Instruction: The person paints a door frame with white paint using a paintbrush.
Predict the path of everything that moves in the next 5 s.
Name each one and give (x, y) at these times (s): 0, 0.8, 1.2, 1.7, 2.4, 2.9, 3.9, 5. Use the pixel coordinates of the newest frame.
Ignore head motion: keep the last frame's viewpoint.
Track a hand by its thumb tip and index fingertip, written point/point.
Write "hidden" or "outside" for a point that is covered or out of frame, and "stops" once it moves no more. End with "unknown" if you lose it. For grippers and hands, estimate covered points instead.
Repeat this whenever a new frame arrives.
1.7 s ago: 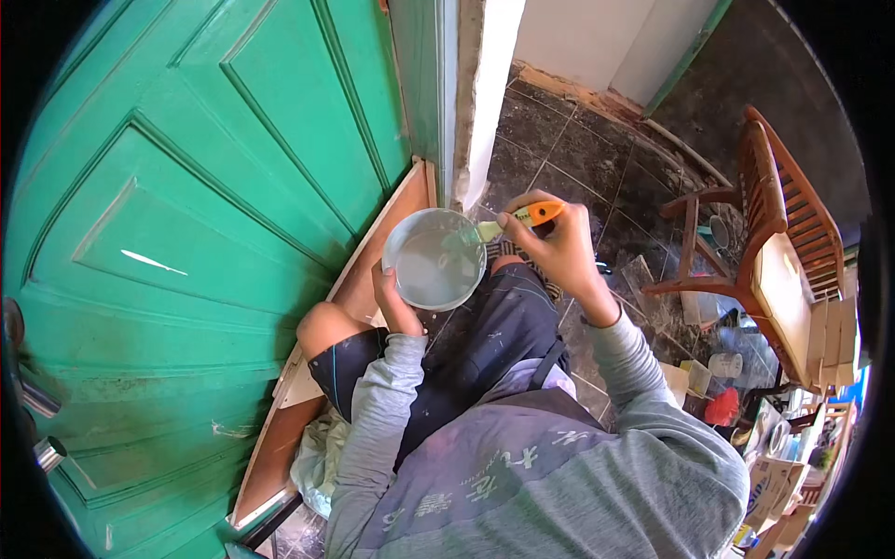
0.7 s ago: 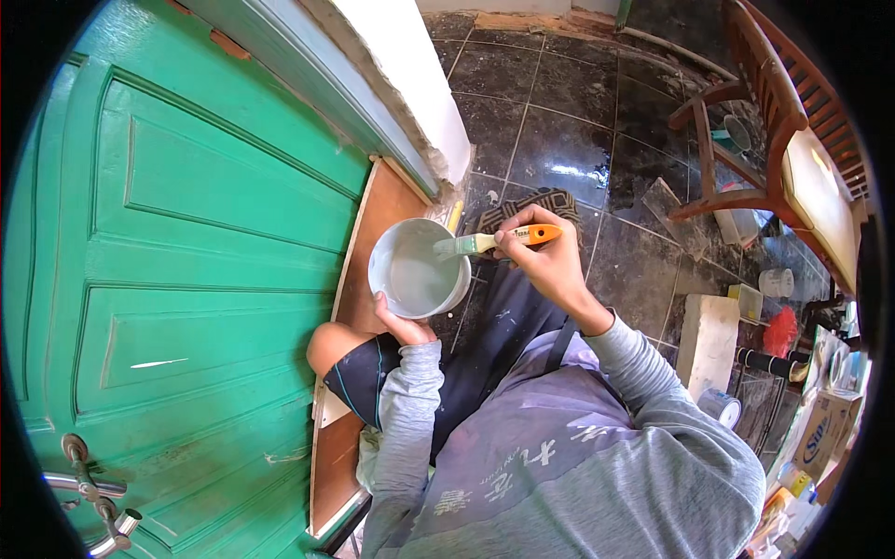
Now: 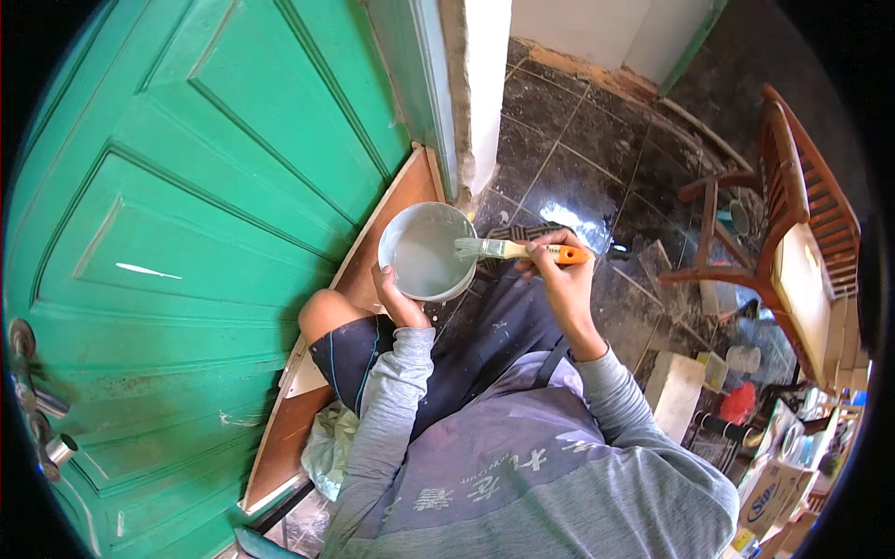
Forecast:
small white plastic paint bucket: (428, 252) (418, 239) (411, 234) (399, 231) (394, 251) (392, 258) (388, 262) (384, 267)
paintbrush with orange handle: (519, 250) (517, 233) (515, 226) (519, 121) (461, 42) (464, 54) (453, 124) (468, 161)
left hand: (379, 269)/(392, 251) (370, 259)/(381, 241) (361, 250)/(377, 236) (349, 249)/(367, 232) (345, 269)/(364, 252) (347, 274)/(361, 256) (341, 278)/(351, 260) (335, 284)/(347, 264)
right hand: (533, 244)/(534, 247) (529, 228)/(532, 231) (530, 220)/(532, 224) (540, 121)/(537, 124) (456, 56)/(471, 46) (460, 70)/(474, 61) (451, 139)/(461, 130) (464, 174)/(474, 164)

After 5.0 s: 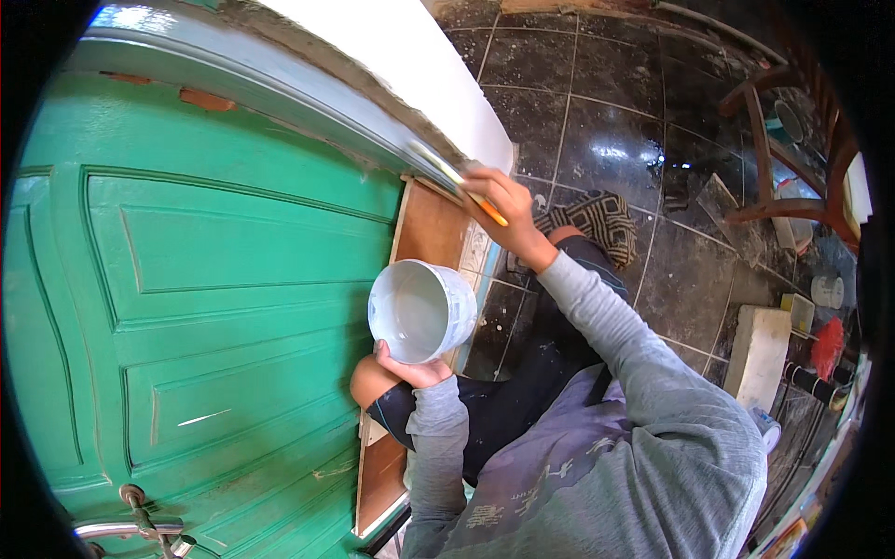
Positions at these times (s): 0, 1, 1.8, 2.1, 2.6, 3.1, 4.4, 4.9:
paintbrush with orange handle: (459, 182) (458, 182) (480, 204) (472, 198) (488, 212) (501, 228) (474, 175) (454, 166)
right hand: (461, 197)/(466, 184) (458, 198)/(462, 184) (480, 214)/(483, 205) (475, 209)/(479, 199) (485, 218)/(487, 208) (503, 230)/(509, 231) (477, 174)/(480, 178) (451, 179)/(458, 170)

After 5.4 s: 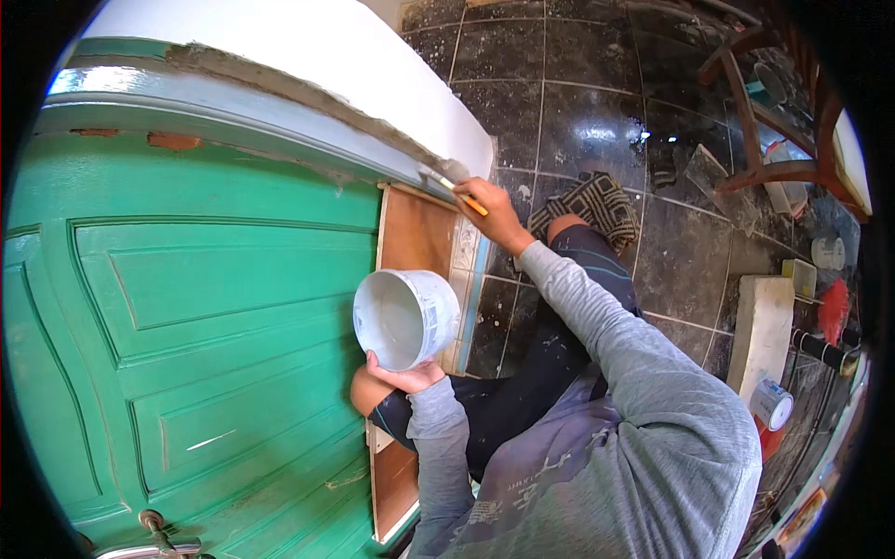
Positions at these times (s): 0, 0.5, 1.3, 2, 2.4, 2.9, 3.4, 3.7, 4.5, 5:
small white plastic paint bucket: (404, 319) (405, 323) (421, 316) (486, 297) (482, 290) (463, 283) (473, 255) (492, 247) (480, 269) (476, 276)
paintbrush with orange handle: (453, 190) (438, 191) (492, 196) (501, 293) (516, 270) (512, 255) (483, 226) (531, 214) (535, 232) (533, 243)
left hand: (365, 357)/(372, 326) (366, 357)/(374, 327) (379, 353)/(387, 325) (445, 327)/(447, 301) (439, 324)/(445, 298) (420, 316)/(424, 293) (422, 275)/(435, 255) (449, 260)/(460, 240) (447, 295)/(450, 278) (447, 304)/(447, 288)
right hand: (454, 200)/(457, 188) (440, 203)/(442, 192) (490, 195)/(500, 193) (514, 300)/(504, 288) (521, 265)/(522, 253) (515, 250)/(522, 238) (488, 226)/(486, 211) (534, 209)/(541, 203) (542, 221)/(548, 221) (538, 234)/(542, 233)

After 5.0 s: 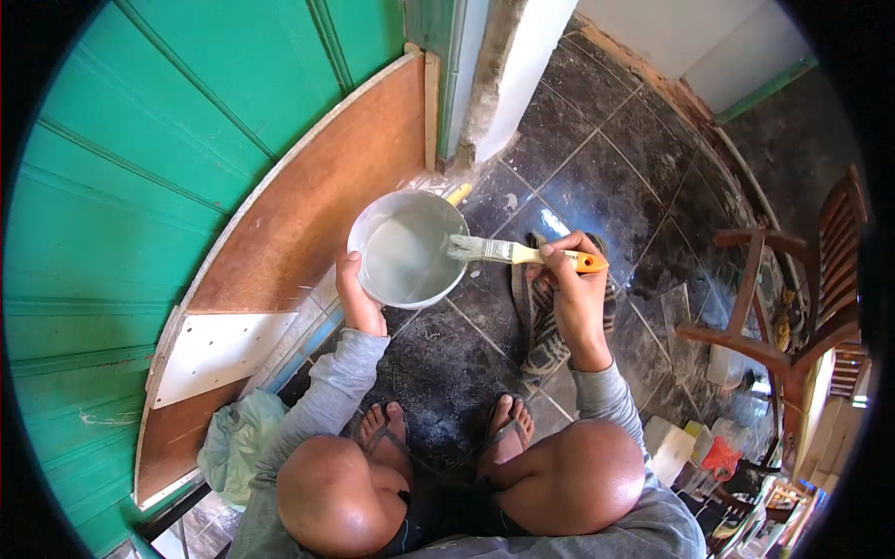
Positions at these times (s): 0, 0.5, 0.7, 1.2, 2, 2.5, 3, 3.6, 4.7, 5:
small white plastic paint bucket: (408, 249) (404, 252) (404, 254) (382, 263) (376, 274) (370, 282) (367, 281) (365, 280) (363, 286) (356, 286)
paintbrush with orange handle: (529, 254) (531, 262) (522, 263) (522, 179) (470, 156) (469, 181) (467, 144) (463, 178) (454, 199) (445, 200)
left hand: (351, 257)/(360, 240) (348, 260)/(359, 240) (347, 262)/(356, 242) (322, 270)/(341, 248) (317, 281)/(332, 262) (313, 286)/(328, 265) (309, 287)/(328, 267) (304, 284)/(326, 262) (302, 288)/(323, 266) (299, 290)/(320, 267)
right hand: (544, 249)/(548, 252) (551, 256)/(554, 260) (538, 256)/(542, 261) (533, 182)/(533, 187) (470, 163)/(477, 158) (463, 184)/(471, 181) (460, 157)/(472, 154) (455, 185)/(464, 178) (447, 199)/(455, 197) (438, 208)/(448, 207)

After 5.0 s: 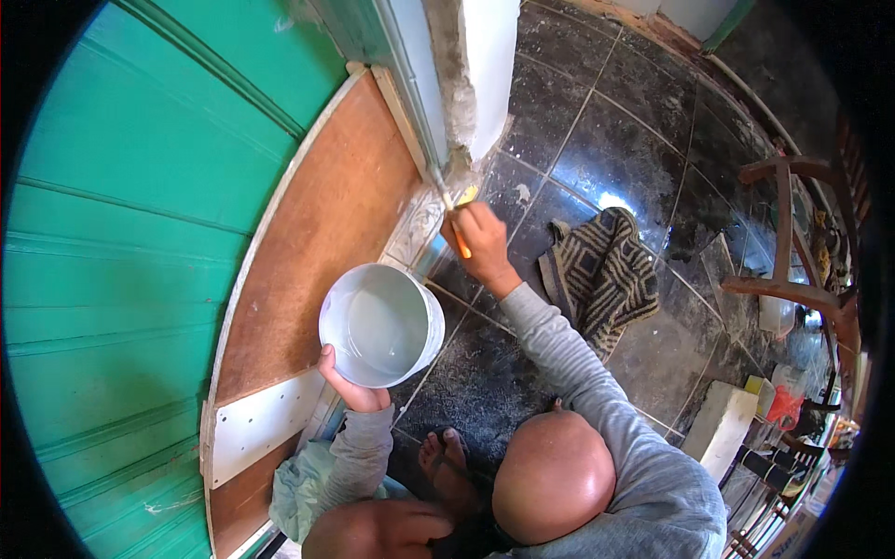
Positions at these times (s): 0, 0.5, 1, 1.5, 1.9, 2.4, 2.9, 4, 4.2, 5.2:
small white plastic paint bucket: (380, 324) (381, 324) (374, 324) (376, 326) (378, 327) (429, 310) (444, 317) (418, 303) (412, 300) (384, 320)
paintbrush with orange handle: (450, 210) (450, 194) (445, 193) (441, 167) (452, 187) (482, 294) (475, 301) (541, 291) (546, 277) (461, 153)
left hand: (322, 345)/(340, 313) (321, 348)/(340, 317) (315, 349)/(332, 318) (316, 349)/(333, 316) (318, 350)/(335, 316) (373, 332)/(378, 305) (389, 335)/(392, 304) (365, 329)/(367, 298) (360, 327)/(361, 296) (329, 346)/(342, 317)
right hand: (446, 220)/(455, 217) (449, 210)/(458, 207) (441, 208)/(452, 209) (432, 171)/(448, 171) (449, 198)/(459, 197) (487, 298)/(492, 283) (476, 310)/(469, 293) (554, 280)/(563, 282) (559, 267)/(565, 271) (455, 167)/(471, 162)

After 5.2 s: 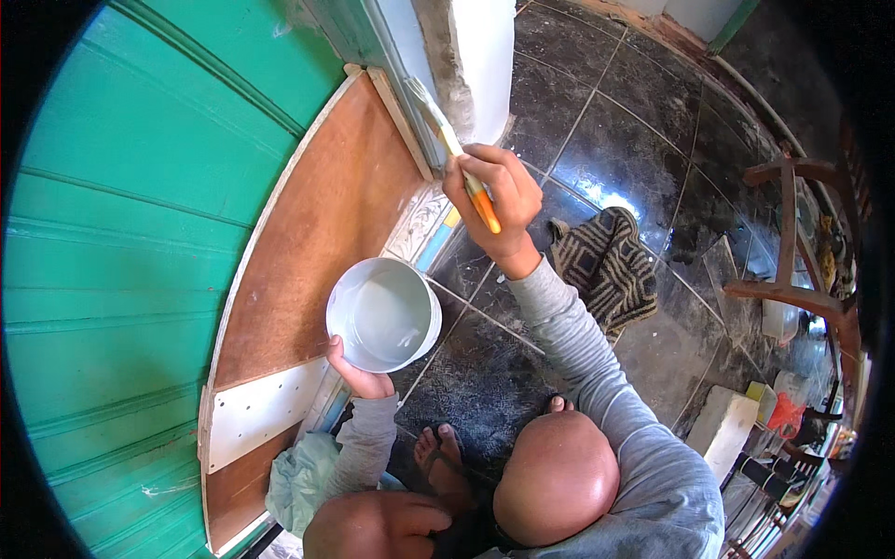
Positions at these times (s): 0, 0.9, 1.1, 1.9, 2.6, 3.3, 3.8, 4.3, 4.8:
paintbrush with orange handle: (456, 152) (447, 179) (456, 200) (454, 197) (466, 204) (450, 191) (458, 206) (481, 163) (460, 114)
left hand: (328, 338)/(342, 311) (326, 339)/(339, 309) (325, 340)/(339, 311) (321, 340)/(335, 310) (317, 340)/(333, 308) stops
right hand: (450, 166)/(465, 161) (447, 192)/(453, 189) (452, 208)/(462, 207) (449, 205)/(456, 205) (455, 210)/(469, 210) (447, 201)/(458, 200) (455, 213)/(460, 207) (472, 162)/(485, 164) (459, 131)/(471, 129)

